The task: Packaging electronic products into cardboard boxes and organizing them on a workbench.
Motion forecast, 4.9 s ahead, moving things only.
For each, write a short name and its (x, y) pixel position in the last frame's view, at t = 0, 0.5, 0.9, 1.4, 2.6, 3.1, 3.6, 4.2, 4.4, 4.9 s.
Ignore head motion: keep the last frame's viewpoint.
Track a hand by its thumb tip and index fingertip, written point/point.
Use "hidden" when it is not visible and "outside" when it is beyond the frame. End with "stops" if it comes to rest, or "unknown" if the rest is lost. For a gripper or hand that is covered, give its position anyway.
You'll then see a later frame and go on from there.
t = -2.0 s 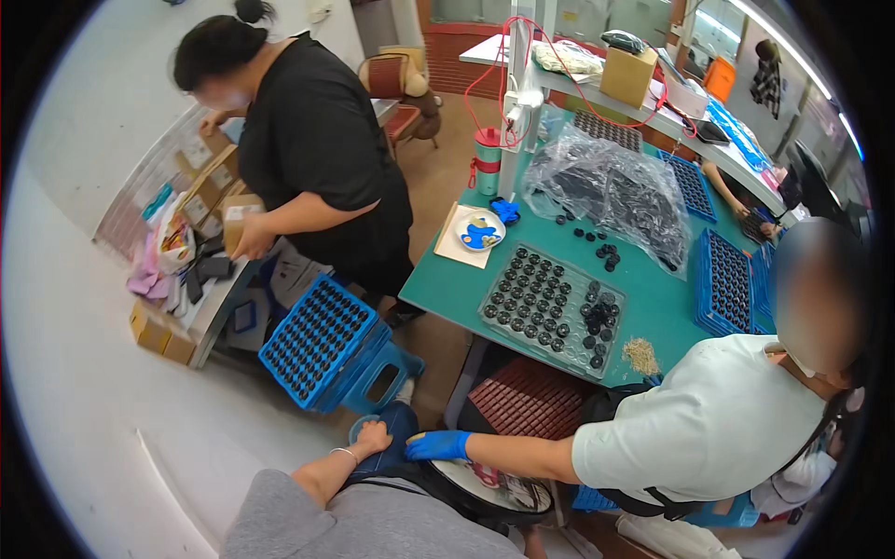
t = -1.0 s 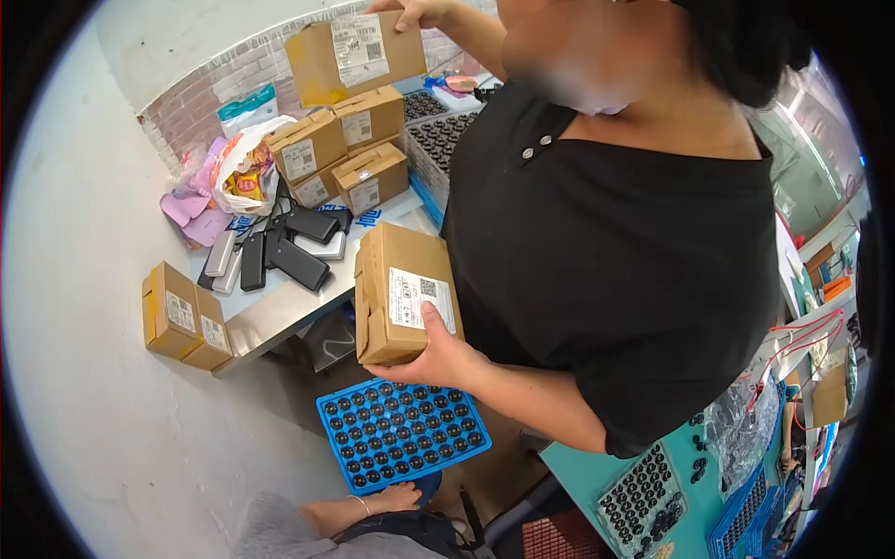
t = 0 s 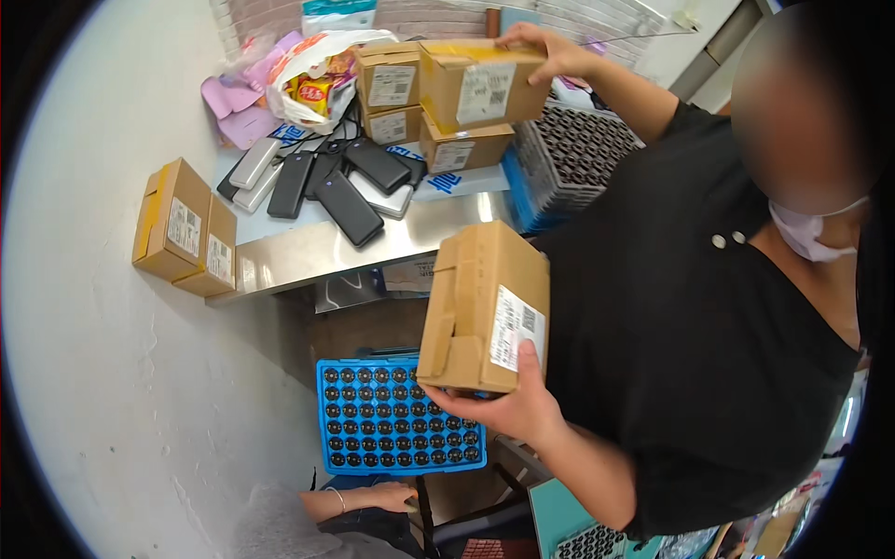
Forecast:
left hand: (417, 512)/(415, 498) (300, 310)/(295, 294) (277, 272)/(268, 261) (274, 279)/(266, 267) (273, 282)/(268, 269) (275, 282)/(268, 269) (273, 282)/(268, 269) (265, 286)/(260, 272) (269, 283)/(264, 270) (274, 282)/(267, 268)
right hand: (528, 339)/(433, 369) (527, 347)/(430, 376) (542, 363)/(456, 374) (420, 344)/(417, 332) (421, 297)/(444, 275) (420, 296)/(442, 274) (419, 295)/(440, 274) (425, 292)/(433, 273) (425, 293)/(435, 274) (487, 171)/(439, 133)

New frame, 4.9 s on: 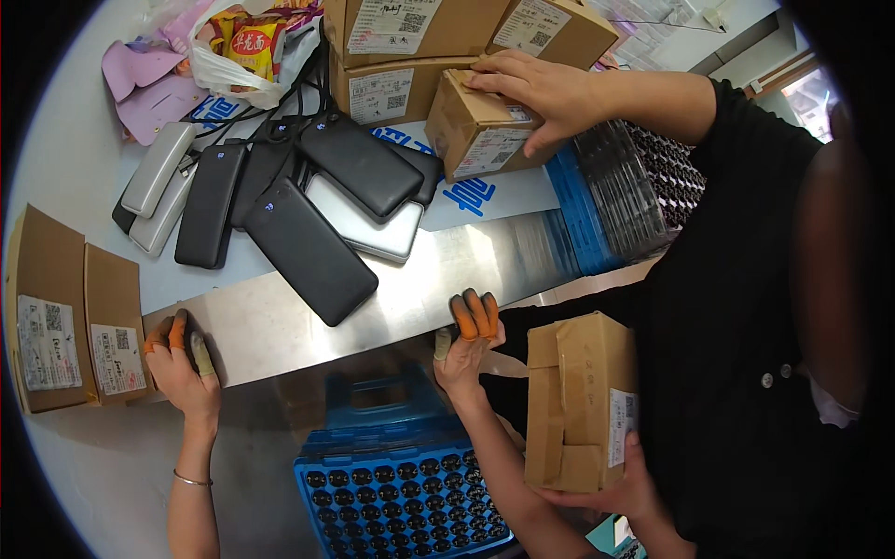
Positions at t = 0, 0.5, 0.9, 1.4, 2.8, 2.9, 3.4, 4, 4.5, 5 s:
cardboard box with small blue sticker: (489, 126) (489, 126) (489, 126) (489, 126) (489, 126) (489, 126) (489, 126) (489, 126) (533, 128) (538, 170)
right hand: (533, 144)/(466, 73) (438, 325)/(455, 297) (440, 325)/(454, 298) (437, 325)/(454, 294) (439, 333)/(454, 303) (439, 336)/(453, 303) (436, 329)/(455, 304) (446, 259)/(488, 227) (441, 165)/(442, 155) (465, 273)/(470, 256)

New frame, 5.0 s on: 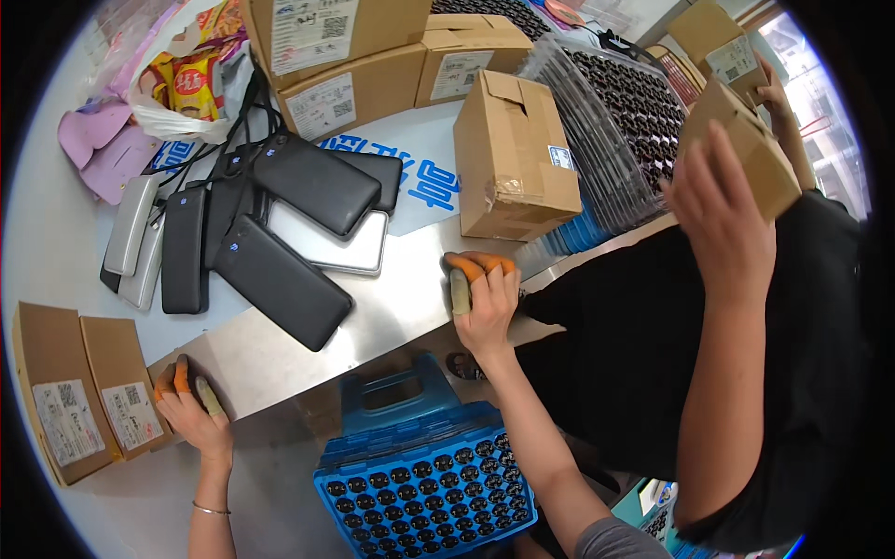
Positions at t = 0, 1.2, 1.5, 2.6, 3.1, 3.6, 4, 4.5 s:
cardboard box with small blue sticker: (515, 157) (540, 194) (539, 192) (519, 186) (461, 167) (456, 168) (460, 172) (475, 167)
left hand: (197, 382)/(179, 360) (191, 399)/(168, 370) (192, 401)/(163, 374) (190, 406)/(159, 375) (180, 401)/(156, 372) (170, 397)/(145, 367) (171, 394)/(147, 362) (190, 387)/(172, 364)
right hand: (453, 276)/(455, 257) (488, 263)/(566, 245) (479, 261)/(557, 242) (529, 278)/(543, 263) (446, 290)/(455, 272) (434, 286)/(442, 273) (434, 288)/(444, 275) (502, 235)/(507, 232)

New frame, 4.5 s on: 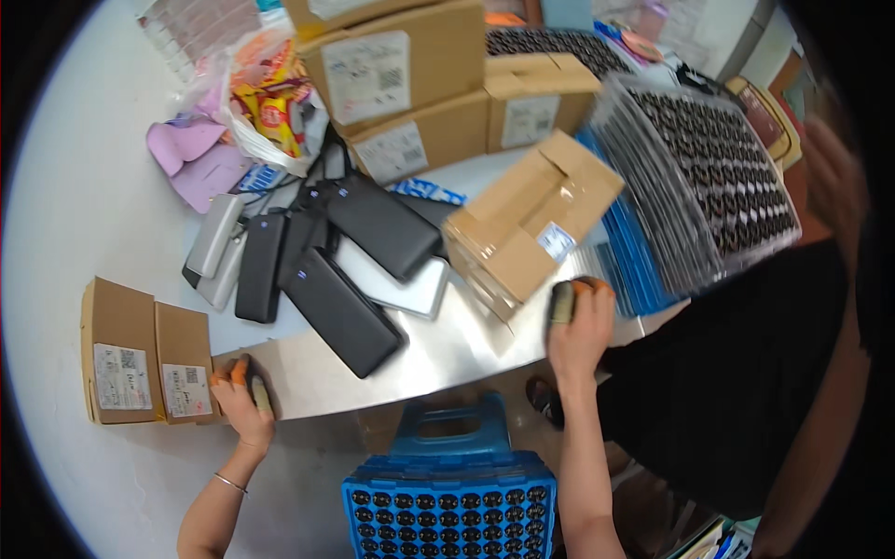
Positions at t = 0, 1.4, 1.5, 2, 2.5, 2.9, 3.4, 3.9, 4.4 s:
cardboard box with yellow tape: (357, 11) (357, 11) (357, 11) (357, 11) (357, 11) outside outside (172, 151) (185, 313)
left hand: (253, 382)/(240, 360) (265, 385)/(251, 364) (262, 383)/(250, 362) (265, 382)/(253, 364) (268, 15)/(229, 30) outside outside (143, 229)/(126, 215) (208, 355)/(170, 368)

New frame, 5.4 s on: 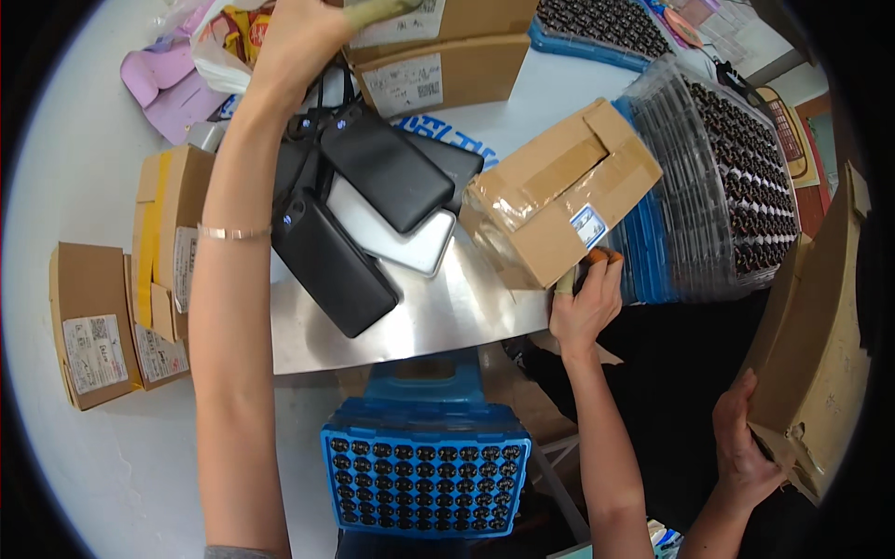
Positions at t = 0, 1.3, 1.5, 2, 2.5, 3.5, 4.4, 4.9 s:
cardboard box with large handwritten label: (436, 20) (434, 80) (315, 111) (274, 27) outside hidden hidden hidden
cardboard box containing bag of yellow parts: (584, 52) (584, 52) (584, 52) (584, 52) (584, 52) (584, 52) (476, 331) (425, 546)
left hand: outside outside outside outside (451, 11)/outside (288, 295)/(266, 279) (447, 519)/(269, 442) outside
right hand: (567, 262)/(586, 255) (566, 261)/(592, 250) (563, 261)/(593, 251) (564, 270)/(589, 251) (565, 273)/(588, 254) (565, 276)/(572, 271) (524, 394)/(542, 374) outside

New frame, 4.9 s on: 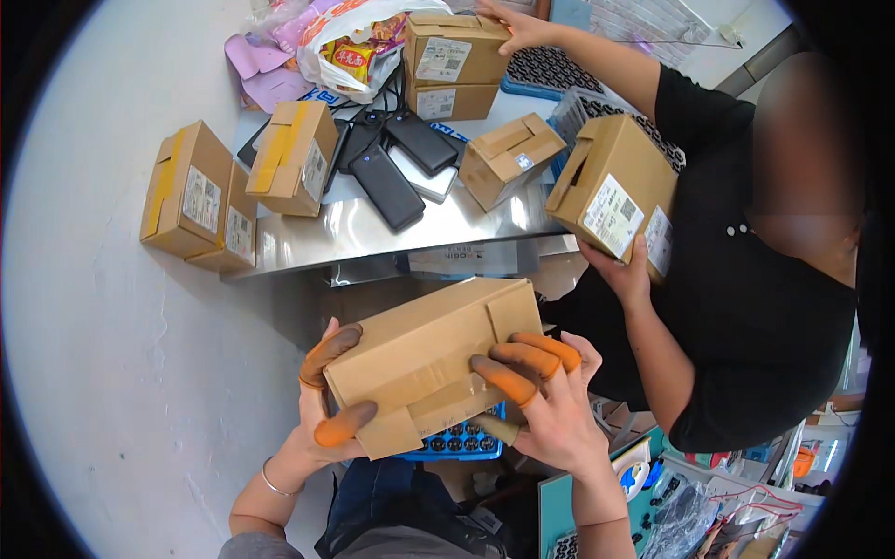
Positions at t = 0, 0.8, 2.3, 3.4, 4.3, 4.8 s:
cardboard box with yellow tape: (294, 157) (294, 157) (294, 157) (294, 157) (299, 177) (381, 239)
cardboard box containing bag of yellow parts: (434, 363) (485, 427) (479, 383) (478, 405) (509, 408) (507, 408)
left hand: (402, 432)/(365, 399) (401, 461)/(355, 421) (440, 451)/(435, 389) (459, 437)/(408, 331) (243, 224)/(209, 214) (335, 288)/(275, 220)
right hand: (475, 424)/(480, 365) (533, 503)/(520, 502) (551, 453)/(538, 407) (507, 464)/(541, 401) (513, 449)/(557, 419) (510, 452)/(558, 418)

